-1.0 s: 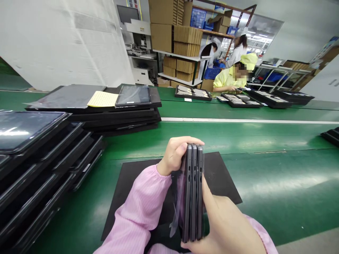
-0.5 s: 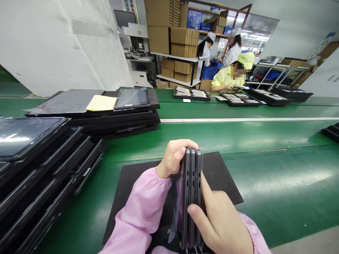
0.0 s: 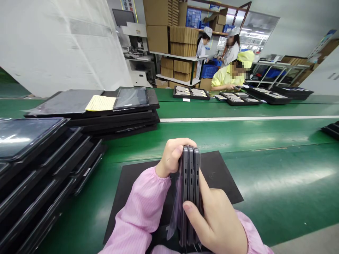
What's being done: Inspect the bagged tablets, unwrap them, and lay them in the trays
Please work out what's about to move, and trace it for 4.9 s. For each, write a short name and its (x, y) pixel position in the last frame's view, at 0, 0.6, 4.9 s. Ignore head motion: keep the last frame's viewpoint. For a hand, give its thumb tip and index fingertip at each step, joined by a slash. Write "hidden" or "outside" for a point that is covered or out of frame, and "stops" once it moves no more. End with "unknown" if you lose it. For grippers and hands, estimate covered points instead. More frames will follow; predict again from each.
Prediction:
stack of gray tablets in clear plastic: (189, 195) (191, 196) (181, 165)
right hand: (186, 196)/(190, 160) (192, 193)/(188, 162) (190, 195)/(179, 171)

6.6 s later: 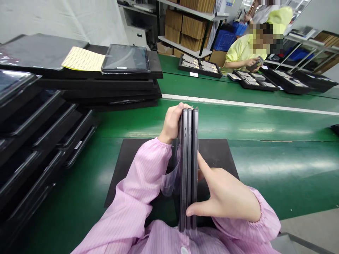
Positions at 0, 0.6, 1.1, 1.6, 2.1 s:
stack of gray tablets in clear plastic: (189, 168) (193, 177) (192, 177) (191, 180) (191, 185)
left hand: (180, 95)/(191, 117) (193, 105)/(203, 120) (192, 105)/(192, 116) (195, 107)/(196, 119) (193, 113)/(194, 126)
right hand: (184, 216)/(189, 142) (185, 187)/(196, 133) (184, 191)/(196, 134) (181, 196)/(193, 134) (179, 207)/(191, 141)

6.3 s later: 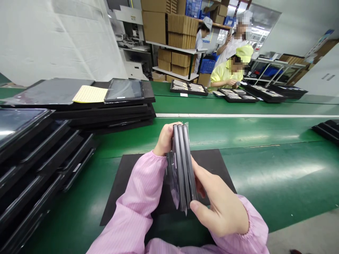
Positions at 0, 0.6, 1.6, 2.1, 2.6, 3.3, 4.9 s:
stack of gray tablets in clear plastic: (183, 167) (186, 167) (188, 182) (191, 194) (179, 162) (179, 157) (180, 170)
left hand: (171, 124)/(178, 136) (174, 126)/(181, 137) (179, 140)/(189, 147) (167, 141)/(187, 140) unknown
right hand: (190, 200)/(181, 154) (196, 182)/(184, 151) (187, 214)/(184, 161) (183, 205)/(182, 174) (181, 208)/(181, 166) (189, 208)/(180, 173) (186, 199)/(182, 180)

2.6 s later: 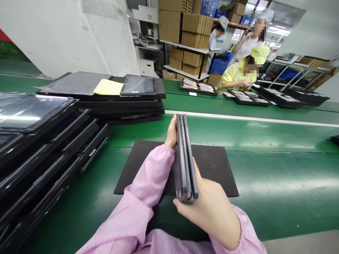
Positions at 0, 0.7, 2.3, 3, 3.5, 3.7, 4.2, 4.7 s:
stack of gray tablets in clear plastic: (184, 157) (185, 153) (185, 164) (200, 171) (202, 169) (202, 170) (198, 172) (170, 175)
right hand: (183, 199)/(186, 161) (191, 201)/(184, 168) (188, 191)/(186, 174) (209, 144)/(208, 127) (208, 150)/(215, 131) (206, 155)/(216, 130) (203, 156)/(210, 132) (182, 146)/(173, 154)

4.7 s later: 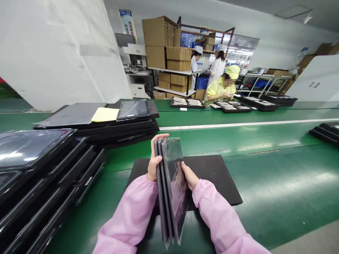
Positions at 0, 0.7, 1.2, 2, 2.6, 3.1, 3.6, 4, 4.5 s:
stack of gray tablets in clear plastic: (172, 189) (163, 177) (160, 179) (162, 177) (164, 177) (158, 170) (153, 172) (155, 173) (158, 175)
gray tablet in clear plastic: hidden (160, 179) (157, 179) (160, 178) (162, 177) (159, 170) (156, 173) (157, 175) (160, 176)
left hand: (161, 154)/(162, 138) (153, 203)/(157, 186) (154, 206)/(159, 191) unknown
right hand: (179, 159)/(172, 168) (177, 164)/(183, 161) (159, 175)/(156, 178) (122, 199)/(115, 206) outside (143, 202)/(146, 194) (165, 174)/(171, 189) (163, 188)/(158, 166) (191, 175)/(193, 167)

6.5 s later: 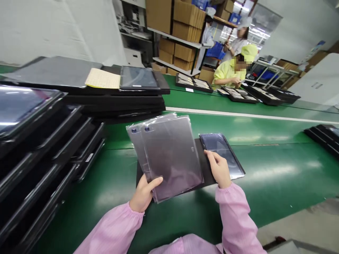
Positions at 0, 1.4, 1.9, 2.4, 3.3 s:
stack of gray tablets in clear plastic: (167, 157) (177, 160) (168, 160) (167, 157) (169, 157)
left hand: (163, 176)/(160, 167) (164, 182)/(161, 176) (163, 179)/(158, 176) (162, 175)/(155, 175) (164, 176)/(159, 169)

